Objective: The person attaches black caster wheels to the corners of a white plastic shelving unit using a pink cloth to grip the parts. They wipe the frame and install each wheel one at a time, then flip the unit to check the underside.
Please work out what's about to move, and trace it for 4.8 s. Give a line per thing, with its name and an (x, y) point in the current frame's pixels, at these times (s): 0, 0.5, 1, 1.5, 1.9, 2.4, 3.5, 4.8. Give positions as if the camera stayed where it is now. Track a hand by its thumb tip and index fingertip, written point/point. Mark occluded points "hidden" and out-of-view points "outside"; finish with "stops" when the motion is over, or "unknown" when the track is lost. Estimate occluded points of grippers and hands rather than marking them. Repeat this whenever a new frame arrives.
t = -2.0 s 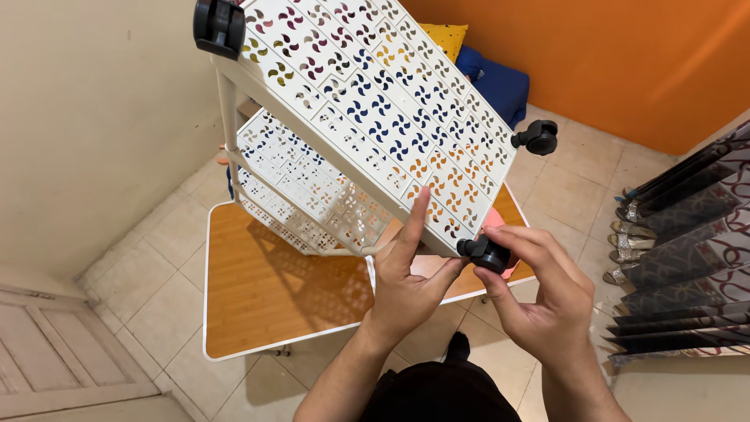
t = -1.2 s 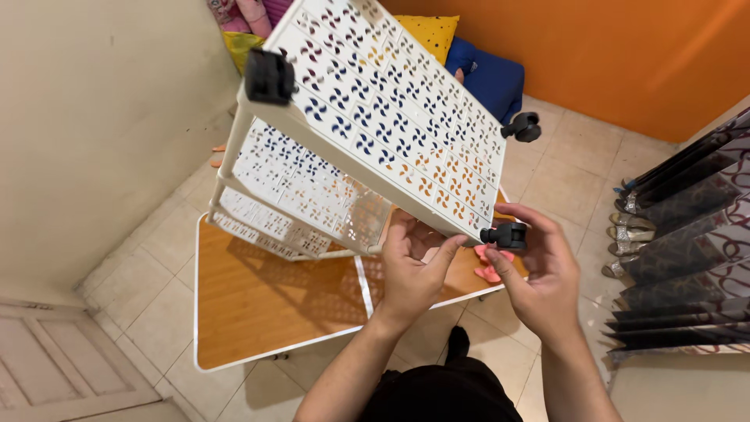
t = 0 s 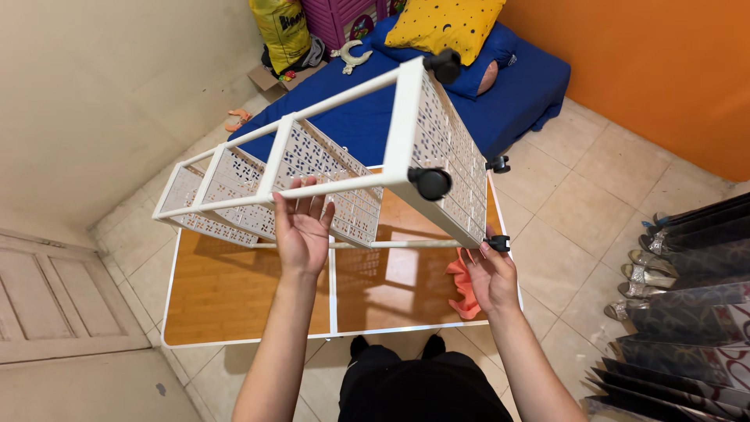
white plastic shelving unit: (328, 182) (306, 208) (302, 226) (307, 226) (306, 221) (305, 221) (297, 231) (302, 222)
pink cloth: (462, 287) (462, 287) (462, 287) (462, 287) (474, 258) (502, 283) (293, 241) (354, 201)
black caster wheel: (498, 244) (478, 240) (459, 269) (457, 265) (455, 261) (458, 255) stops
left hand: (275, 197)/(299, 183) (324, 214)/(338, 211) (353, 234)/(365, 233) (362, 236)/(373, 234) (364, 231)/(373, 229) (365, 230)/(375, 229) (330, 262)/(325, 233) (342, 244)/(345, 224)
right hand: (484, 245)/(484, 224) (467, 244)/(460, 237) (446, 263)/(444, 258) (448, 261)/(445, 254) (463, 293)/(462, 278) (486, 296)/(500, 292) (361, 259)/(369, 233) (390, 246)/(381, 222)

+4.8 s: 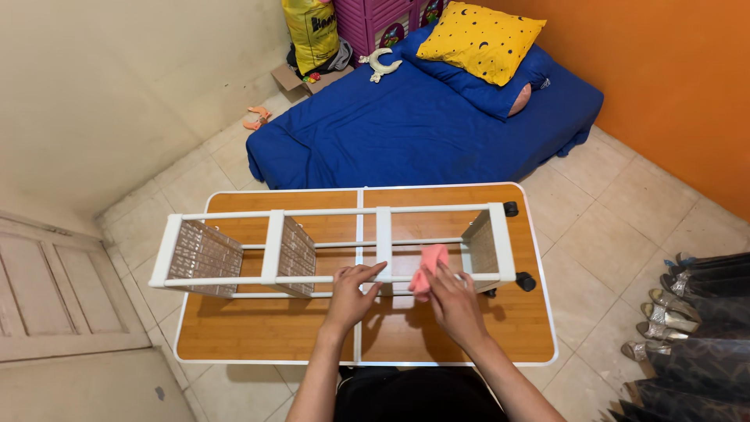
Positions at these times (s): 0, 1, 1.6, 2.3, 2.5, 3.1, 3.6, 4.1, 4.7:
pink cloth: (429, 270) (334, 291) (323, 298) (343, 295) (322, 297) (230, 282) (180, 276) (217, 242) (254, 242)
left hand: (381, 284)/(386, 263) (326, 299)/(337, 265) (308, 286)/(318, 274) (341, 299)/(349, 267) (316, 301)/(334, 284) (241, 288)/(230, 262) (171, 279)/(168, 248) (218, 230)/(223, 201) (281, 253)/(299, 236)
right hand: (431, 292)/(424, 266) (330, 300)/(338, 271) (341, 288)/(346, 276) (349, 289)/(348, 269) (346, 290)/(346, 272) (348, 289)/(346, 273) (350, 285)/(351, 271) (349, 293)/(352, 275) (346, 299)/(346, 280)

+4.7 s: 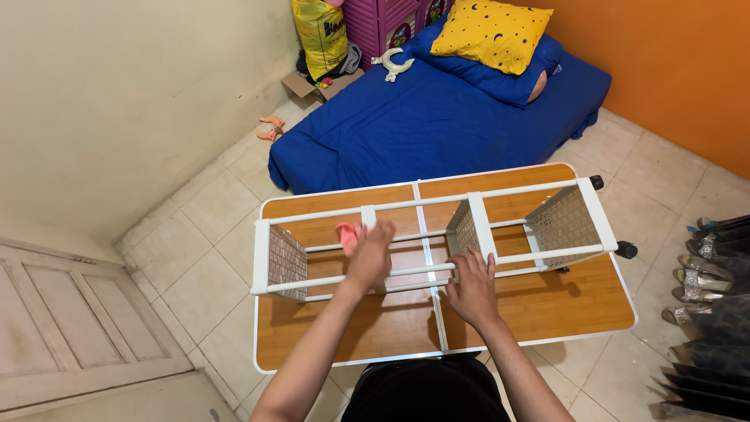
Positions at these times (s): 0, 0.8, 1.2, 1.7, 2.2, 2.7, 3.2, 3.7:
white plastic shelving unit: (424, 244) (424, 244) (425, 237) (431, 236) (426, 234) (412, 254) (418, 251) (475, 238)
pink cloth: (349, 238) (339, 295) (345, 265) (346, 263) (351, 289) (345, 339) (331, 366) (508, 290)
black caster wheel: (564, 270) (564, 270) (563, 263) (567, 263) hidden hidden hidden (569, 208)
left hand: (379, 245)/(392, 226) (343, 249)/(341, 241) (328, 209)/(328, 212) (315, 213)/(320, 210) (319, 250)/(322, 245) (318, 302)/(320, 300) (353, 312)/(338, 326) (529, 244)/(509, 246)
right hand: (452, 282)/(450, 263) (462, 265)/(461, 249) (508, 198)/(503, 198) (514, 189)/(509, 186) (521, 226)/(519, 219) (504, 286)/(508, 278) (508, 298)/(503, 302) (600, 251)/(593, 250)

